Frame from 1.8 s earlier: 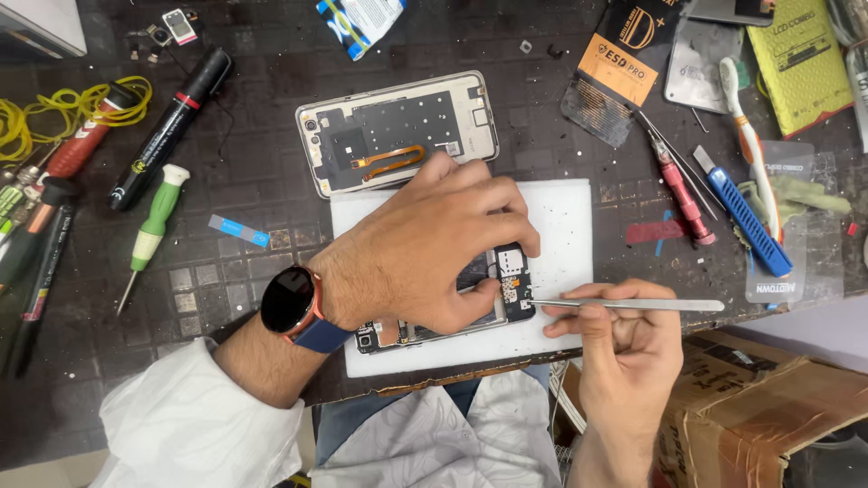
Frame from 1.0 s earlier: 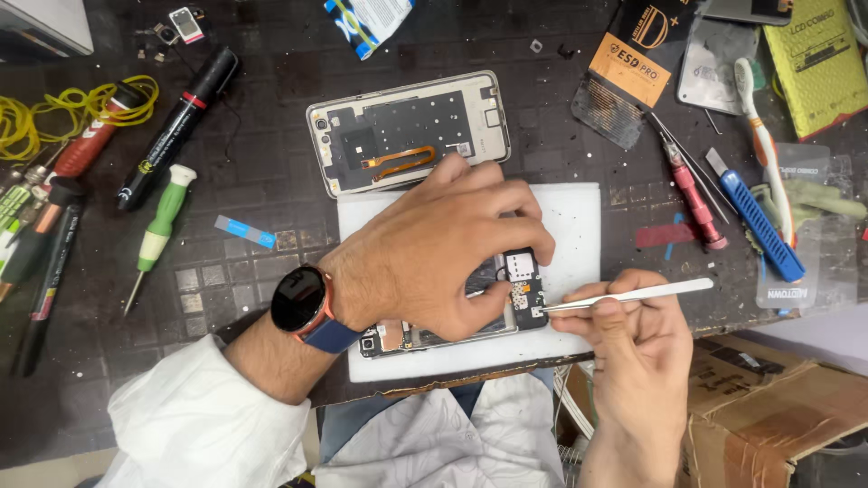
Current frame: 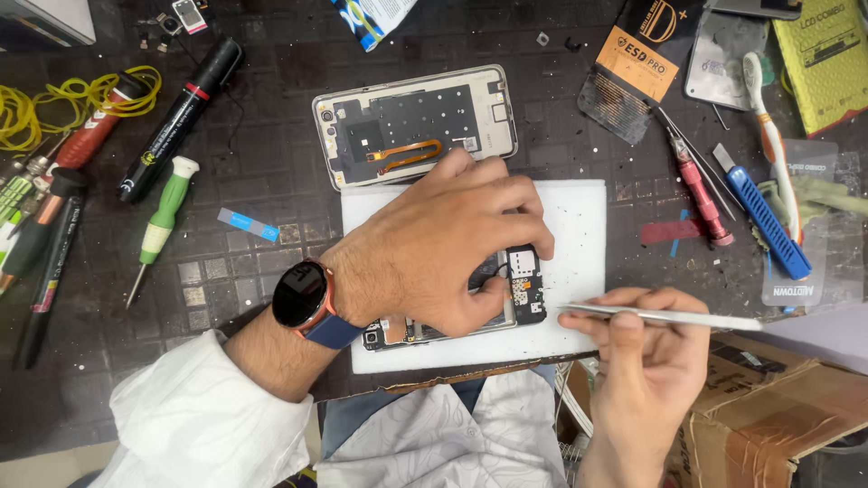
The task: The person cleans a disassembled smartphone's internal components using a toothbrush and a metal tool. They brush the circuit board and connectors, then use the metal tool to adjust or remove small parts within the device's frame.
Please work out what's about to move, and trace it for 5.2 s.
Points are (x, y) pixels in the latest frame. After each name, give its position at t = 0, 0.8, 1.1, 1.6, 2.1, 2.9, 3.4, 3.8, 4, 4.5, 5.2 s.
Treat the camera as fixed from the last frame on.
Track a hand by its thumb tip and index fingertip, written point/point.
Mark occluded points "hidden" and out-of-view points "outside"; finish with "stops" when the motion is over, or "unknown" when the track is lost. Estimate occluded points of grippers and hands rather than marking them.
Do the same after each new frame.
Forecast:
silver metal tweezers: (659, 316) (597, 402) (578, 414) (556, 406) (620, 402) (652, 221) stops
orange and white toothbrush: (776, 146) (776, 146) (776, 146) (776, 146) (776, 146) (776, 146) (776, 146) (787, 127) (738, 187) (616, 337) (617, 344)
black phone speaker module: (526, 285) (526, 285) (526, 285) (528, 287) (521, 287) (526, 292) (529, 287) (523, 289) (528, 288) (532, 300) (521, 303)
left hand: (490, 284)/(534, 259) (490, 283)/(534, 259) (489, 279)/(533, 260) (492, 283)/(534, 268) (504, 298)/(529, 276) (508, 294)/(520, 280) (511, 300)/(523, 273) (508, 295)/(520, 282) (505, 290)/(522, 275) (513, 284)/(542, 241) (519, 284)/(533, 240)
right hand: (624, 308)/(641, 300) (561, 365)/(612, 386) (548, 372)/(597, 393) (533, 371)/(573, 401) (618, 394)/(632, 378) (698, 250)/(727, 227) (782, 228)/(801, 204) (801, 163)/(813, 153) outside/(836, 181) (612, 354)/(596, 308) (634, 368)/(603, 317)

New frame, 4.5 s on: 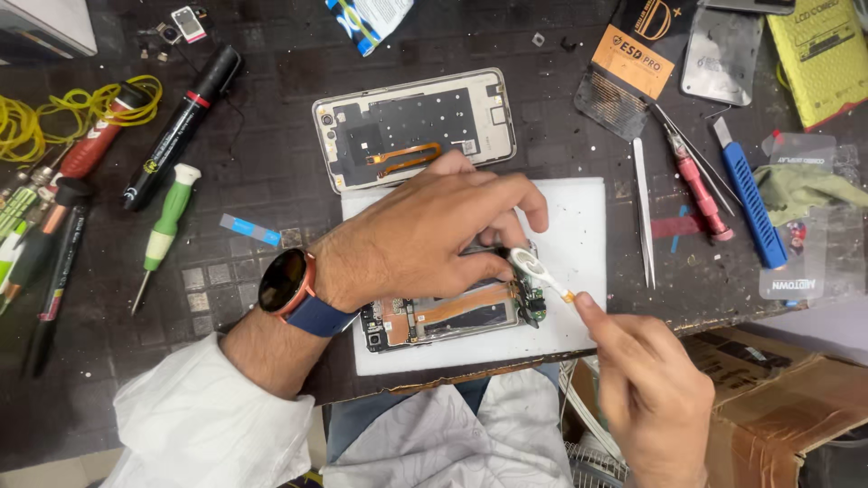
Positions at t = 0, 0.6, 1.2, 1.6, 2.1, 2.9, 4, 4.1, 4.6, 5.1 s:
orange and white toothbrush: (608, 325) (607, 332) (605, 323) (608, 321) (607, 330) (607, 327) (616, 374) (590, 373) (588, 381) (580, 371)
left hand: (506, 277)/(532, 232) (511, 276)/(524, 232) (510, 277)/(524, 235) (511, 278)/(520, 236) (508, 277)/(516, 238) (511, 278)/(515, 240) stops
right hand: (607, 343)/(589, 298) (628, 356)/(596, 306) (627, 346)/(595, 299) (629, 344)/(602, 301) (625, 355)/(597, 307) (621, 353)/(595, 303) (609, 378)/(614, 340) (590, 379)/(587, 344) (592, 395)/(582, 352) (581, 383)/(573, 337)

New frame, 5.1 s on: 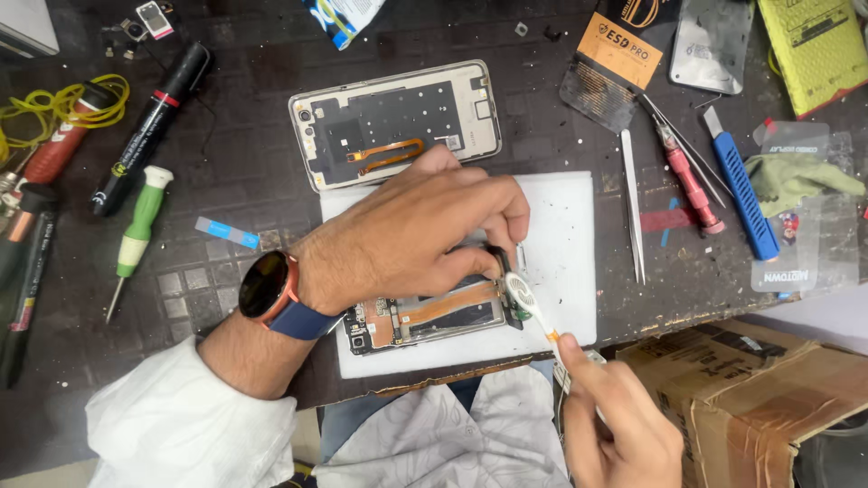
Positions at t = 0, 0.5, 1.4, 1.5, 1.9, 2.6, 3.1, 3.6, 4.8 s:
orange and white toothbrush: (574, 369) (584, 363) (568, 345) (566, 346) (565, 344) (559, 355) (553, 359) (557, 366) (553, 355)
left hand: (505, 274)/(512, 239) (500, 272)/(510, 239) (501, 268)/(536, 217) (505, 265)/(538, 214) (502, 272)/(540, 230) (499, 276)/(513, 238) (497, 276)/(514, 230) (498, 273)/(511, 231) (502, 274)/(510, 224)
right hand: (576, 380)/(568, 332) (581, 373)/(583, 327) (564, 357)/(581, 315) (565, 357)/(581, 314) (564, 356)/(579, 311) (557, 370)/(568, 323) (547, 375)/(558, 331) (555, 385)/(570, 342) (557, 373)/(565, 321)

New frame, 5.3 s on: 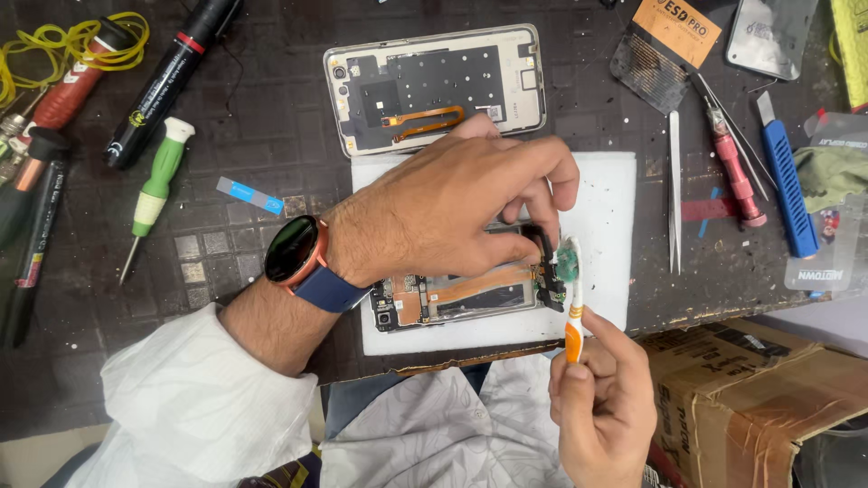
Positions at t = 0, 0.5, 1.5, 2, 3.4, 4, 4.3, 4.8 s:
orange and white toothbrush: (572, 348) (568, 343) (554, 342) (555, 329) (574, 349) (574, 360) (573, 330) (630, 332)
black phone speaker module: (547, 270) (543, 268) (545, 315) (567, 317) (556, 283) stops
left hand: (536, 261)/(554, 208) (532, 263)/(548, 208) (532, 303)/(551, 258) (552, 305)/(579, 261) (546, 280)/(566, 243) (548, 274)/(568, 240) (543, 275)/(560, 239) (541, 276)/(557, 237)
right hand: (575, 365)/(590, 315) (566, 356)/(588, 313) (547, 298)/(552, 274) (537, 294)/(539, 270) (565, 352)/(578, 324) (573, 373)/(574, 338) (578, 369)/(578, 313) (619, 351)/(624, 312)

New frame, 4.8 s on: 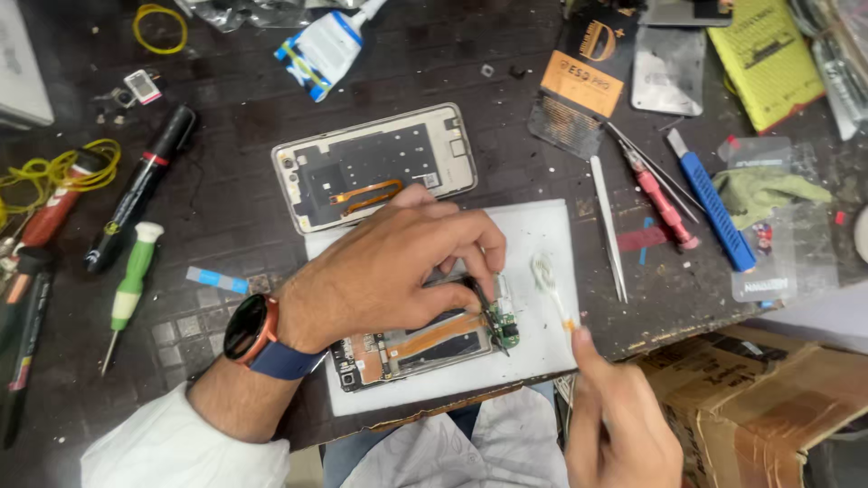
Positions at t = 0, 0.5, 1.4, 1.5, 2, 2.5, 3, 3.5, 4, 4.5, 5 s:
orange and white toothbrush: (582, 352) (546, 354) (546, 353) (550, 367) (545, 366) (554, 351) (565, 368) (559, 375) (551, 361) (552, 390) (556, 409)
right hand: (577, 372)/(571, 334) (558, 389)/(552, 326) (559, 386)/(555, 335) (561, 388)/(558, 336) (550, 389)/(540, 340) (556, 393)/(542, 343) (562, 391)/(549, 354) (562, 398)/(555, 351) (563, 392)/(551, 330) (558, 416)/(554, 354) (560, 437)/(557, 378)

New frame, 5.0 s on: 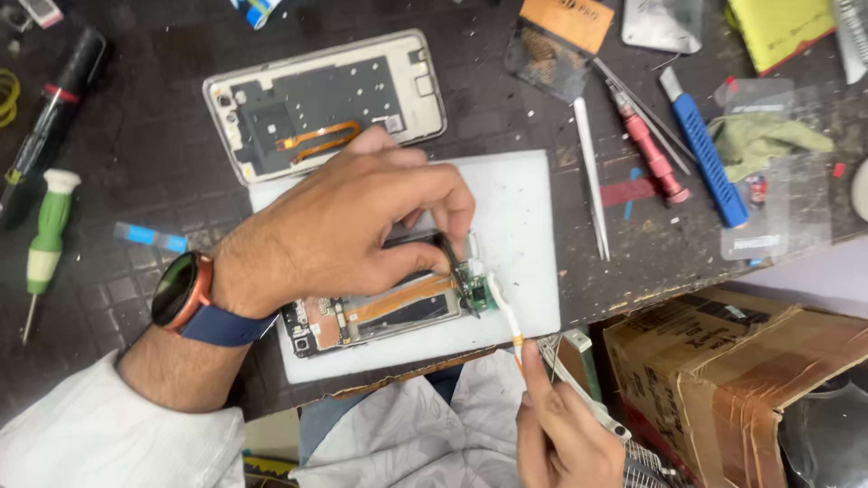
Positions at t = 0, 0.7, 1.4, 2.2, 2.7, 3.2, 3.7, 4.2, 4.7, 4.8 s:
orange and white toothbrush: (529, 373) (599, 335) (625, 195) stops
black phone speaker module: (458, 277) (462, 271) (462, 268) (466, 270) (465, 261) (470, 261) (466, 270) (471, 269) (466, 265) (466, 265)
left hand: (445, 275)/(452, 242) (446, 279)/(458, 238) (419, 250)/(449, 227) (396, 250)/(442, 241) (440, 266)/(441, 253) (430, 278)/(433, 256) (431, 277)/(424, 260) (422, 268)/(433, 242) (415, 250)/(415, 220) (419, 242)/(402, 223)
right hand: (533, 399)/(531, 341) (585, 354)/(614, 302) (514, 327)/(505, 284) (459, 353)/(473, 296) (455, 347)/(462, 285) (454, 340)/(462, 286) (450, 338)/(463, 282) (444, 361)/(461, 287) (468, 332)/(491, 271) (468, 332)/(492, 271)

